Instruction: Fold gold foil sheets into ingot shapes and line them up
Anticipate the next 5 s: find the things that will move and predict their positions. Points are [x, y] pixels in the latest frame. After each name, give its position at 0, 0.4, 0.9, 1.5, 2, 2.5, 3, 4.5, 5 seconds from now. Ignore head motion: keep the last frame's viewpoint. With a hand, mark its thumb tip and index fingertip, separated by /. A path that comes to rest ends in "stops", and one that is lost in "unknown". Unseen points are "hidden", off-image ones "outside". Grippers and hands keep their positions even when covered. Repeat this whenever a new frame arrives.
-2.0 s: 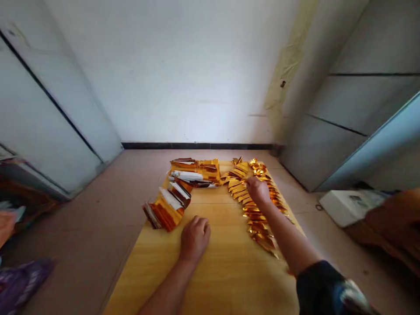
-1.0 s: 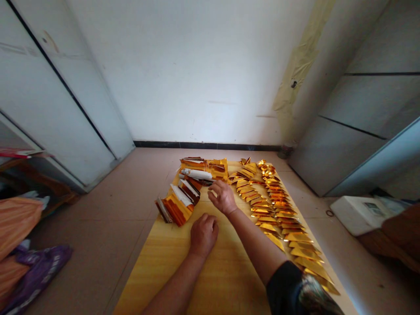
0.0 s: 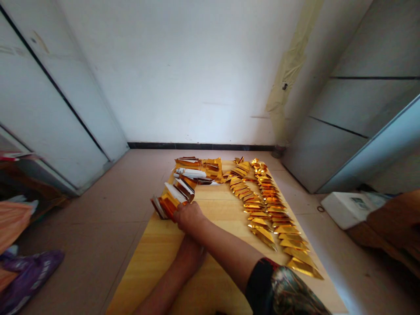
gold foil sheet with white back: hidden hidden hidden [164, 204] [180, 207] [215, 222] [221, 243] [216, 261] [217, 262]
left hand: [204, 236]/[207, 232] [179, 223]/[178, 213] [175, 217]/[179, 219] [179, 213]/[177, 219] [171, 202]/[171, 207] [203, 221]/[203, 212] [208, 250]/[213, 239] [208, 314]/[216, 258] [215, 290]/[217, 259]
right hand: [177, 219]/[177, 217] [198, 217]/[201, 219] [221, 235]/[221, 241] [221, 235]/[220, 241] [221, 235]/[220, 241] [232, 222]/[217, 221] [226, 221]/[225, 207] [230, 314]/[221, 272] [229, 313]/[220, 279]

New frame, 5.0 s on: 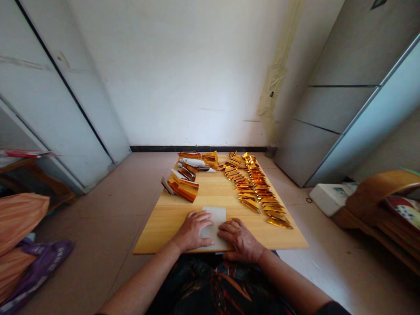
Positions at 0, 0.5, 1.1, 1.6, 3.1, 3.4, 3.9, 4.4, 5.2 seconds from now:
gold foil sheet with white back: [214, 226] [215, 224] [213, 217] [215, 218] [212, 217] [214, 215] stops
left hand: [213, 244]/[214, 225] [209, 240]/[213, 232] [205, 219]/[208, 202] [207, 218]/[211, 214] [209, 212]/[210, 214] [210, 211]/[209, 215] [212, 210]/[208, 214] [208, 209]/[207, 211] [211, 212]/[211, 211]
right hand: [224, 258]/[217, 236] [223, 241]/[219, 242] [222, 212]/[222, 211] [223, 214]/[221, 211] [221, 215]/[219, 214] [218, 209]/[220, 203] [221, 205]/[223, 203] [219, 206]/[218, 205] [216, 214]/[215, 217]

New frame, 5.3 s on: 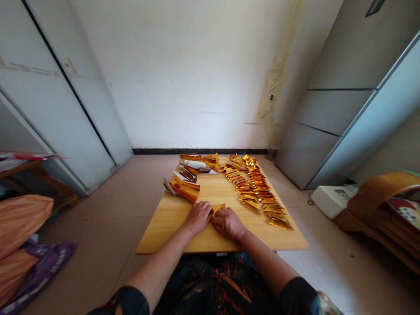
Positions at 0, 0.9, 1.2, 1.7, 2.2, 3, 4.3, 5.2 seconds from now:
left hand: [212, 214]/[212, 213] [205, 216]/[214, 214] [209, 223]/[214, 215] [211, 222]/[213, 215] [211, 218]/[211, 217] [207, 206]/[209, 195] [209, 215]/[211, 216] [209, 205]/[206, 209]
right hand: [213, 222]/[214, 224] [227, 221]/[229, 226] [224, 220]/[224, 221] [223, 219]/[225, 222] [224, 215]/[221, 216] [224, 204]/[224, 202] [226, 213]/[222, 213] [224, 205]/[225, 203]

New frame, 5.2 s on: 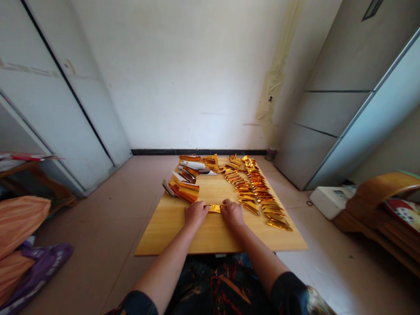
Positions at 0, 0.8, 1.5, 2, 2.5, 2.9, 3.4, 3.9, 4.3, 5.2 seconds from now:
left hand: [208, 206]/[205, 210] [206, 207]/[204, 205] [205, 210]/[210, 212] [204, 210]/[209, 211] [202, 211]/[209, 209] [202, 211]/[209, 210] [201, 211]/[209, 209] [203, 212]/[208, 202] stops
right hand: [223, 206]/[224, 204] [224, 206]/[224, 204] [224, 209]/[223, 210] [216, 210]/[213, 210] [207, 212]/[214, 208] [212, 215]/[215, 207] [225, 214]/[222, 211] [227, 213]/[222, 206] [226, 210]/[223, 210] [221, 214]/[219, 216]

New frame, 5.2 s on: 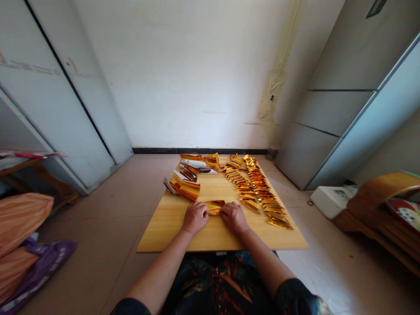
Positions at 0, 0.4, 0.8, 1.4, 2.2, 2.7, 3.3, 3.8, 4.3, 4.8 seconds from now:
right hand: [222, 212]/[220, 215] [224, 207]/[222, 209] [223, 206]/[224, 208] [224, 207]/[224, 206] [223, 204]/[222, 205] [218, 206]/[219, 205] [217, 212]/[219, 205] [228, 205]/[224, 204] [216, 207]/[213, 206] [212, 210]/[213, 204]

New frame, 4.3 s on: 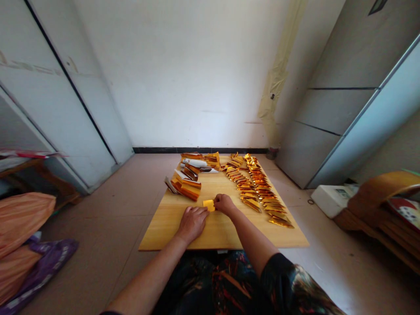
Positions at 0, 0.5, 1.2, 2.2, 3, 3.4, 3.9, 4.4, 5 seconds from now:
gold foil sheet with white back: [209, 205] [209, 205] [216, 206] [215, 206] [217, 204] [217, 205] stops
left hand: [204, 218]/[211, 214] [202, 218]/[209, 214] [208, 211]/[210, 208] [209, 219]/[213, 214] [208, 219]/[212, 212] [207, 219]/[209, 214] [221, 220]/[224, 209] [218, 227]/[221, 212] [219, 228]/[221, 212]
right hand: [218, 206]/[214, 205] [214, 209]/[215, 203] [228, 206]/[224, 202] [225, 205]/[222, 200] [226, 208]/[224, 206] [227, 212]/[224, 212] [225, 213]/[224, 212] [227, 215]/[225, 215] [225, 205]/[224, 197]

